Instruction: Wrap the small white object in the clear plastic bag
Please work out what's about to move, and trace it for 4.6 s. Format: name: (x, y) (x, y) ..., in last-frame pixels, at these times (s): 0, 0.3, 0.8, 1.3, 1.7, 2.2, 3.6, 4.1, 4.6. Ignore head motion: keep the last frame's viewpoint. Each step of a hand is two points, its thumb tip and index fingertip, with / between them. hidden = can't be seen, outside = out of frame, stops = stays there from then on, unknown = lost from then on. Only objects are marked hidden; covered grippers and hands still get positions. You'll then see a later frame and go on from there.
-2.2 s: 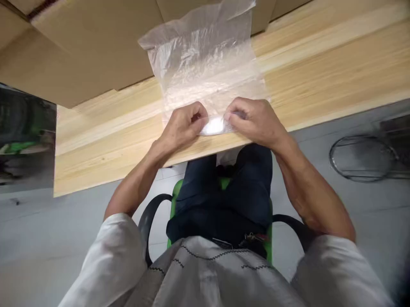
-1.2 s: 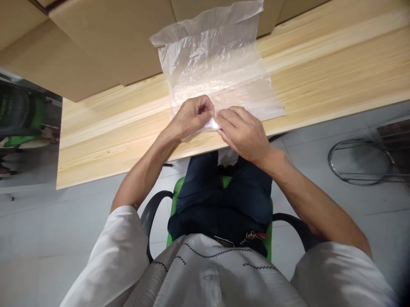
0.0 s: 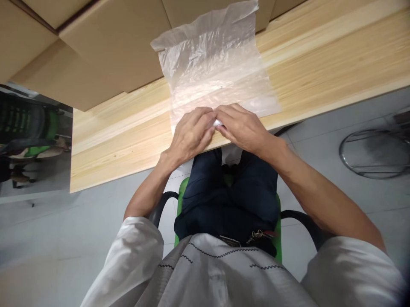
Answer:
small white earbud case: (217, 123) (216, 121) (218, 120) (219, 120) (221, 120) (224, 118) stops
left hand: (214, 130)/(218, 118) (212, 128)/(215, 114) (215, 129)/(214, 114) (211, 126)/(212, 121) (214, 132)/(214, 116) (227, 128)/(224, 117) stops
right hand: (217, 128)/(207, 121) (218, 127)/(208, 120) (227, 129)/(209, 115) (230, 127)/(217, 116) (229, 126)/(219, 116) (225, 125)/(218, 119) (229, 111)/(225, 111) (227, 114)/(222, 117) (239, 108)/(225, 108)

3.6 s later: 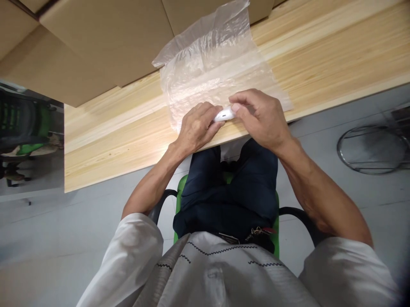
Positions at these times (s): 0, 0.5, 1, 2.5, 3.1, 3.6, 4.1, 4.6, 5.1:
clear plastic bag: (213, 72) (213, 73) (214, 72) (217, 71) (217, 71) (214, 68) (219, 73) (222, 76) (221, 78)
left hand: (225, 122)/(224, 112) (226, 122)/(223, 114) (227, 121)/(224, 112) (199, 101)/(202, 97) (229, 119)/(230, 112) (226, 109)/(226, 110) (226, 105)/(221, 111) (222, 108)/(223, 111) (223, 108)/(222, 113)
right hand: (230, 107)/(225, 107) (226, 110)/(221, 113) (240, 104)/(225, 103) (220, 121)/(215, 111) (223, 120)/(218, 116) (232, 114)/(227, 113) (239, 103)/(245, 110) (255, 106)/(255, 104) (234, 121)/(222, 118)

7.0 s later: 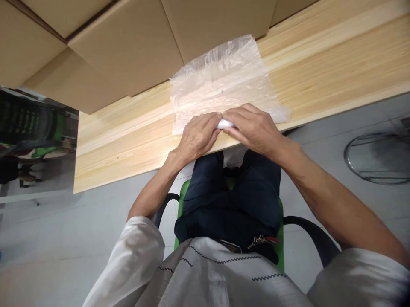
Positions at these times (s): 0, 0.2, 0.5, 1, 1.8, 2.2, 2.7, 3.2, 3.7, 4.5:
small white earbud case: (224, 125) (225, 121) (224, 118) (224, 119) (222, 117) (225, 115) (230, 116) (230, 116) (230, 115) (224, 123)
clear plastic bag: (222, 90) (221, 88) (221, 88) (226, 94) (226, 93) (226, 94) (227, 94) (227, 95) (226, 94) (229, 98)
left hand: (220, 129)/(223, 119) (220, 127)/(220, 117) (221, 122)/(217, 123) (220, 112)/(213, 124) (206, 110)/(202, 109) (205, 117)/(203, 102) (228, 124)/(227, 118) (229, 125)/(228, 119) (229, 125)/(228, 117) (225, 130)/(227, 117)
right hand: (225, 128)/(216, 122) (226, 124)/(219, 122) (225, 119)/(224, 119) (226, 112)/(228, 115) (224, 110)/(230, 105) (227, 111)/(232, 106) (233, 110)/(237, 109) (263, 105)/(263, 105) (253, 114)/(242, 110) (231, 126)/(225, 123)

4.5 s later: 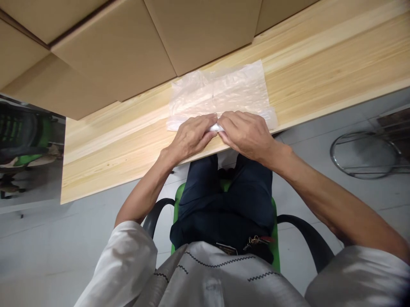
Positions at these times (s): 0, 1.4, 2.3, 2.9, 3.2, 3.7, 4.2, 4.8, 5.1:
small white earbud case: (216, 127) (217, 116) (218, 115) (219, 110) (218, 110) (220, 110) stops
left hand: (217, 135)/(219, 122) (213, 115)/(213, 110) (220, 129)/(214, 117) (215, 105)/(204, 118) (217, 103)/(204, 113) (197, 102)/(195, 99) (225, 119)/(226, 104) (227, 122)/(229, 107) (227, 121)/(230, 107)
right hand: (223, 130)/(218, 128) (222, 110)/(216, 109) (224, 124)/(218, 114) (220, 110)/(221, 114) (224, 106)/(228, 111) (229, 105)/(231, 110) (226, 104)/(228, 107) (264, 84)/(270, 82) (284, 100)/(288, 81)

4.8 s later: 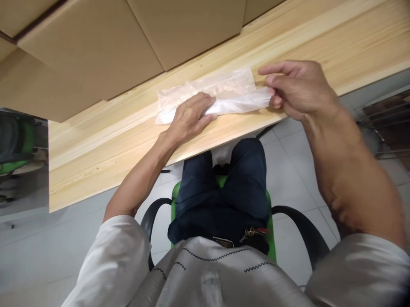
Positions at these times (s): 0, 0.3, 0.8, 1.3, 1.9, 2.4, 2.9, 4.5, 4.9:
clear plastic bag: (215, 99) (215, 98) (214, 100) (216, 101) (213, 103) (214, 103) (212, 102) (208, 104) (207, 104)
left hand: (218, 118)/(219, 103) (218, 117)/(220, 102) (218, 118)/(219, 103) (220, 119)/(220, 106) (220, 120)/(220, 106) (215, 120)/(215, 106) (212, 120)/(212, 109) (201, 105)/(207, 101) (200, 101)/(198, 104)
right hand: (252, 77)/(258, 75) (272, 93)/(275, 74) (255, 104)/(259, 75) (270, 94)/(268, 76) (216, 119)/(205, 99) (219, 124)/(210, 104) (216, 120)/(210, 108) (216, 105)/(213, 109) (214, 98)/(219, 104)

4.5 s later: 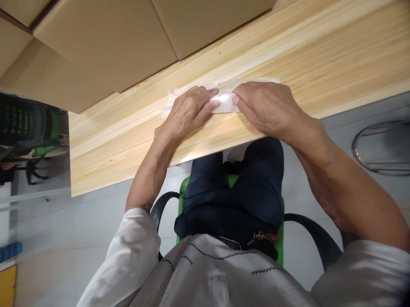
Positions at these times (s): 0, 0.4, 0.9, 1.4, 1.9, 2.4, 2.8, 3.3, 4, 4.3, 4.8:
small white earbud case: (224, 102) (222, 99) (224, 100) (217, 102) (220, 97) (221, 92) (221, 89) (219, 88) (223, 87) (226, 89) (221, 94)
clear plastic bag: (225, 97) (224, 97) (226, 97) (224, 99) (223, 96) (225, 92) (225, 89) (222, 88) (224, 87) (226, 89) (220, 94)
left hand: (218, 100)/(224, 93) (217, 94)/(214, 96) (218, 94)/(214, 99) (214, 93)/(208, 100) (215, 98)/(219, 92) (212, 83)/(214, 91) (215, 74)/(210, 90) (214, 82)/(216, 79) (223, 98)/(220, 76) (223, 100)/(223, 80) (222, 101)/(221, 84)
right hand: (234, 100)/(230, 103) (233, 91)/(237, 97) (240, 95)/(233, 94) (220, 106)/(218, 105) (224, 103)/(217, 100) (222, 91)/(221, 97) (229, 82)/(224, 93) (228, 79)/(226, 91) (230, 78)/(233, 82) (229, 75)/(231, 92) (221, 82)/(225, 100)

